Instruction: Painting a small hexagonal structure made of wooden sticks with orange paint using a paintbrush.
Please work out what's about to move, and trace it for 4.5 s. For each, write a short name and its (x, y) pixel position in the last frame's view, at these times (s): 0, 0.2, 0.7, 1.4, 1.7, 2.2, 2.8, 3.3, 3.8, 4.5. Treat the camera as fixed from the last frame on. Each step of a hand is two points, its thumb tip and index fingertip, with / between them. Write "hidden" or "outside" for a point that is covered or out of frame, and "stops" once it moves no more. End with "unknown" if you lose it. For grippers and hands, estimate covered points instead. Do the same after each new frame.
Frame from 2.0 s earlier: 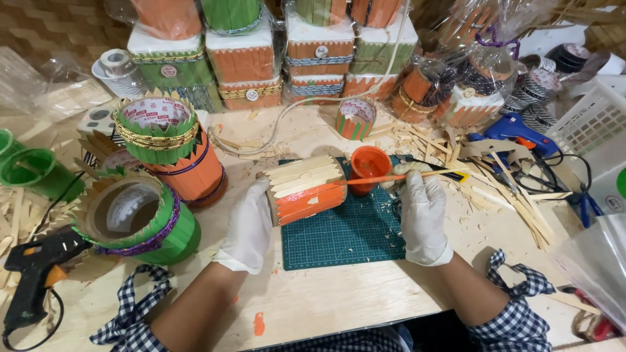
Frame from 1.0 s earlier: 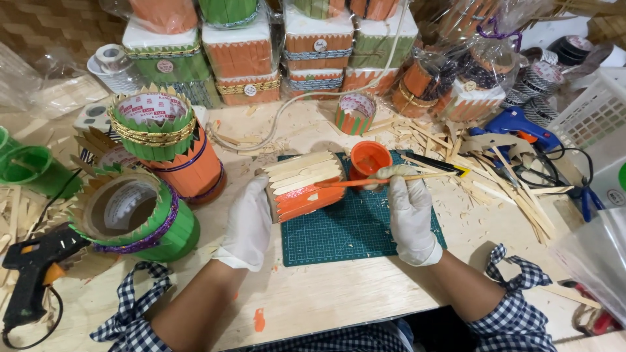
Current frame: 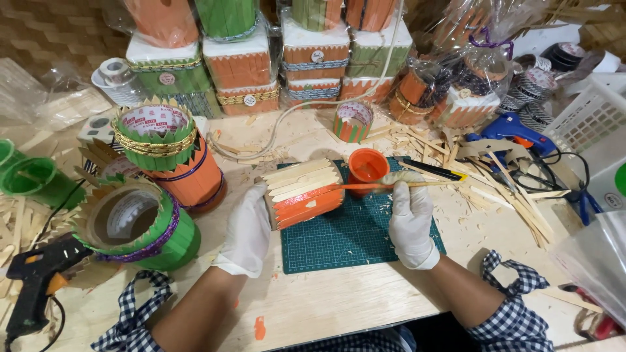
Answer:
right hand: (402, 179)/(387, 182) (414, 179)/(398, 182) (415, 177)/(398, 181) (409, 178)/(394, 183) (414, 178)/(398, 183) (418, 178)/(401, 183) (415, 177)/(399, 181) (415, 177)/(399, 182) (410, 178)/(395, 182) (416, 178)/(399, 182)

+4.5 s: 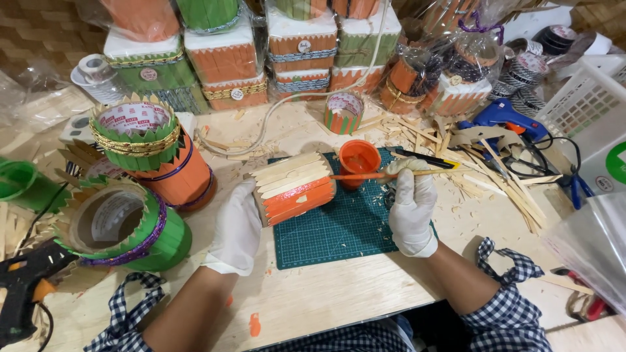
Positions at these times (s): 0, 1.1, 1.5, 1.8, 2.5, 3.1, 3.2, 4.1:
partly orange-painted wooden stick holder: (293, 187) (295, 179) (289, 169) (288, 175) (296, 174) stops
orange-stained wooden paintbrush: (392, 175) (413, 162) (445, 146) (448, 146) (408, 148) (421, 142) (423, 142) (448, 150)
left hand: (252, 184)/(257, 176) (253, 167)/(258, 156) (278, 181)/(282, 171) (263, 174)/(268, 164) (271, 163)/(277, 156) (272, 162)/(272, 155) stops
right hand: (406, 168)/(389, 172) (426, 155)/(412, 154) (455, 141)/(443, 145) (460, 143)/(446, 147) (403, 141)/(392, 147) (430, 134)/(416, 139) (433, 134)/(419, 139) (452, 144)/(437, 145)

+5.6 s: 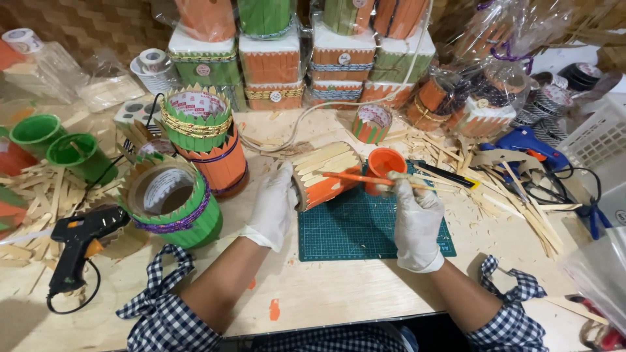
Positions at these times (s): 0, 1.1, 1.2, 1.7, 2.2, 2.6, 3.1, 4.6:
orange-stained wooden paintbrush: (383, 181) (439, 164) (438, 166) (376, 188) (382, 187) (374, 190) stops
left hand: (290, 161)/(291, 160) (285, 168)/(285, 170) (285, 169)/(285, 171) (290, 169)/(292, 170) (291, 174)/(295, 175) (292, 171)/(297, 172) stops
right hand: (401, 176)/(392, 173) (451, 160)/(440, 159) (448, 162)/(436, 160) (388, 185)/(378, 183) (393, 185)/(385, 182) (383, 187)/(376, 185) stops

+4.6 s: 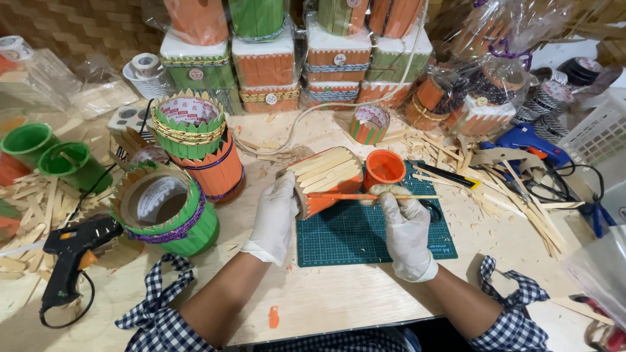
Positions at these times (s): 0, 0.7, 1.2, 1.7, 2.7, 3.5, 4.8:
orange-stained wooden paintbrush: (373, 197) (375, 197) (375, 198) (376, 199) (385, 193) (391, 194) (394, 193)
right hand: (381, 193)/(372, 191) (383, 192)/(376, 190) (383, 193)/(375, 192) (385, 193)/(376, 193) (395, 189)/(387, 189) (401, 188)/(391, 190) (407, 185)/(394, 188)

